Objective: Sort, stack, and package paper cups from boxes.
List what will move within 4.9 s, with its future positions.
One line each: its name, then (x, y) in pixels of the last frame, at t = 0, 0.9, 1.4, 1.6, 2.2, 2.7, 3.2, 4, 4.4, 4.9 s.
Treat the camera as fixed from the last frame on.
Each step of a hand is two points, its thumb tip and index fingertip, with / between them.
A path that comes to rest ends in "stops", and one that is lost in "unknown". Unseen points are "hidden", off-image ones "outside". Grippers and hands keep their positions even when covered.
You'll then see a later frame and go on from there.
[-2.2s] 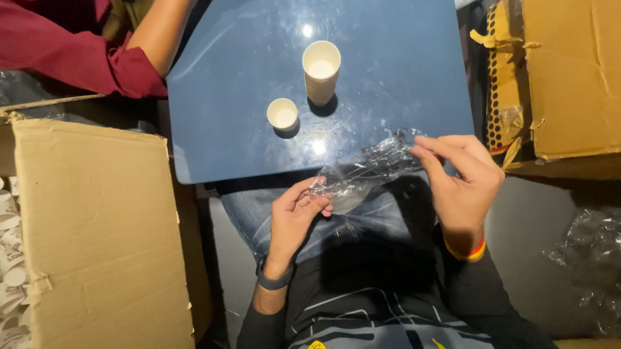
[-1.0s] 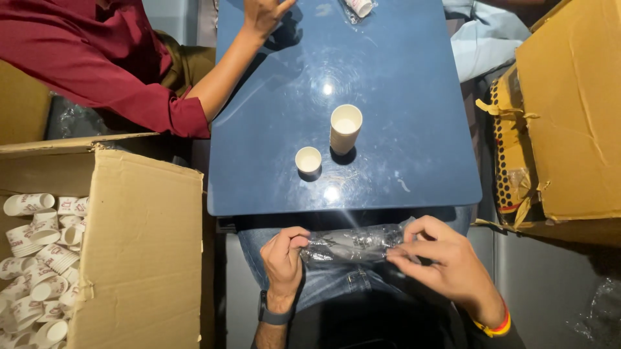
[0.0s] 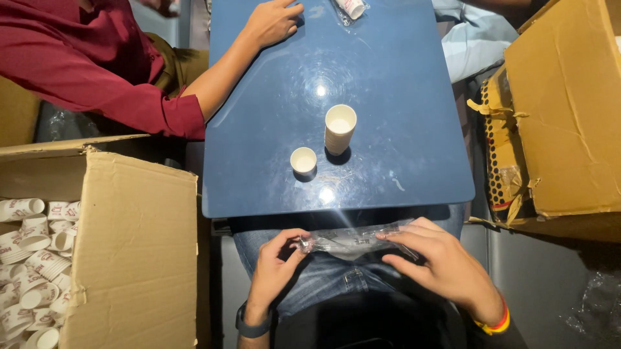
clear plastic sleeve: (351, 242) (359, 274) (328, 295) (348, 334) (318, 246) (331, 232) (332, 237) (342, 238) (331, 235) (357, 203)
tall stack of paper cups: (339, 129) (339, 129) (339, 129) (339, 129) (362, 141) (396, 219) (356, 230) (337, 238) (327, 235) (354, 203)
left hand: (309, 247)/(307, 233) (356, 300)/(353, 229) (350, 280)/(330, 254) (374, 310)/(354, 287) (347, 249)/(318, 220) (350, 237)/(329, 207) (360, 249)/(341, 212) (355, 241)/(338, 214) (358, 242)/(339, 219) (351, 258)/(365, 167)
right hand: (390, 255)/(382, 232) (370, 317)/(351, 288) (387, 264)/(384, 226) (334, 173)/(389, 107) (339, 163)/(381, 114) (354, 241)/(423, 173) (354, 275)/(391, 176) (339, 318)/(328, 242) (354, 262)/(346, 224) (378, 217)/(383, 201)

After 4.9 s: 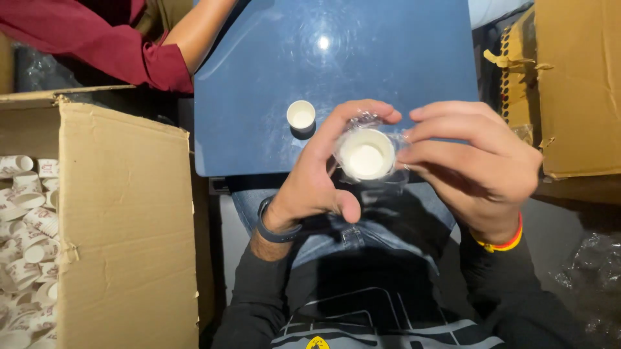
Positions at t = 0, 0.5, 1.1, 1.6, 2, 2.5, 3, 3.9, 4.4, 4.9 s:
clear plastic sleeve: (369, 155) (384, 154) (395, 175) (490, 54) (390, 40) (539, 205) (398, 125) (382, 108) (382, 120) (379, 121)
tall stack of paper cups: (367, 155) (382, 155) (393, 170) (501, 39) (390, 37) (539, 205) (398, 129) (380, 113) (378, 124) (378, 125)
left hand: (362, 217)/(381, 114) (375, 161)/(366, 124) (387, 198)/(395, 181) (414, 178)/(422, 159) (373, 69)/(387, 67) (404, 119)/(411, 99) (368, 64)/(388, 60) (374, 130)/(381, 100) (375, 146)/(369, 110) (368, 130)/(369, 117)
right hand: (391, 173)/(400, 154) (406, 162)/(417, 147) (428, 205)/(435, 176) (464, 167)/(493, 155) (429, 71)/(449, 59) (449, 113)/(484, 99) (438, 65)/(463, 50) (412, 138)/(406, 125) (409, 127)/(427, 116) (385, 137)/(379, 122)

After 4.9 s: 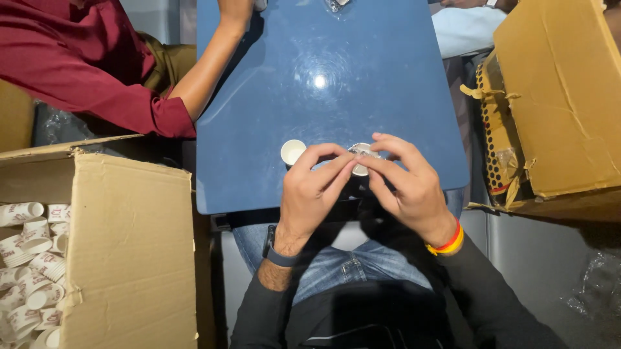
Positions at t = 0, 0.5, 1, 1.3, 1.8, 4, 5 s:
clear plastic sleeve: (362, 157) (366, 157) (364, 155) (362, 149) (381, 164) outside outside
tall stack of paper cups: (362, 160) (367, 161) (365, 157) (362, 150) (381, 165) outside outside
short stack of paper cups: (293, 153) (293, 153) (293, 153) (293, 153) (293, 153) (287, 157) (298, 170)
left hand: (353, 165)/(353, 153) (360, 158)/(347, 142) (365, 178)/(365, 145) (363, 173)/(362, 148) (377, 188)/(376, 153) (312, 168)/(291, 141) (324, 179)/(326, 157)
right hand: (370, 171)/(362, 158) (379, 159)/(382, 152) (377, 157)/(379, 150) (356, 171)/(364, 146) (372, 181)/(383, 166) outside (359, 160)/(355, 149)

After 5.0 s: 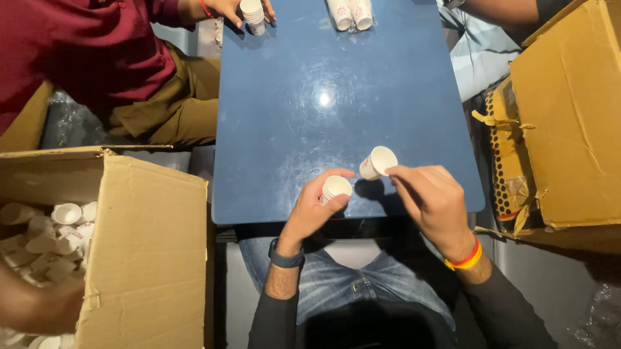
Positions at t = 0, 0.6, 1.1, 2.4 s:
short stack of paper cups: (335, 191) (344, 199) (341, 195) (344, 193)
white paper cup: (378, 163) (362, 164) stops
left hand: (351, 200)/(352, 179) (360, 214)/(358, 167) (352, 206)/(346, 160) (356, 204)/(342, 157)
right hand: (391, 185)/(388, 174) (361, 214)/(353, 206) (381, 178)/(378, 167) (379, 175)/(374, 168)

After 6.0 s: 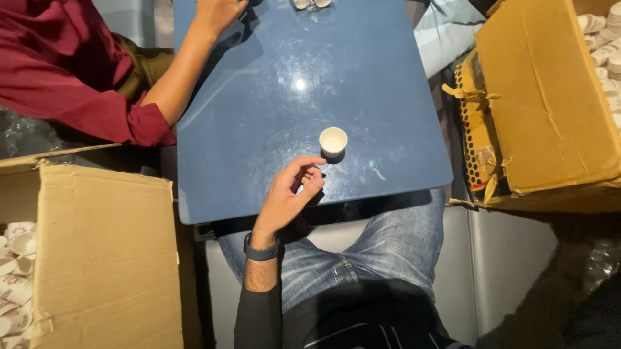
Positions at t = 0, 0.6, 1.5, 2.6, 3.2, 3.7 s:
short stack of printed paper cups: hidden (327, 195) (313, 182) stops
white paper cup: hidden hidden hidden (328, 163) (334, 141) hidden
left hand: (322, 182)/(323, 163) (339, 210)/(337, 174) (327, 187)/(312, 164) (326, 187)/(310, 151) (322, 187)/(310, 152) (320, 189)/(307, 150)
right hand: outside/(591, 106) (345, 187)/(343, 190) (347, 161)/(344, 144) (341, 175)/(337, 169) (333, 188)/(328, 179) (335, 179)/(331, 156)

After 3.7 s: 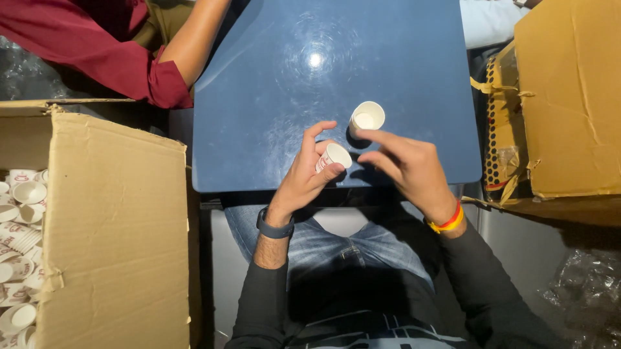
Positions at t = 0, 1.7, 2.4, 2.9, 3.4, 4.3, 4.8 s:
short stack of printed paper cups: hidden hidden hidden (339, 188) (323, 163) (315, 155) (327, 160)
left hand: (344, 166)/(333, 123) (398, 104)/(386, 104) (326, 164)/(324, 165) (335, 187)/(353, 161) (335, 168)/(337, 147) (327, 159)/(324, 136) (331, 168)/(329, 142)

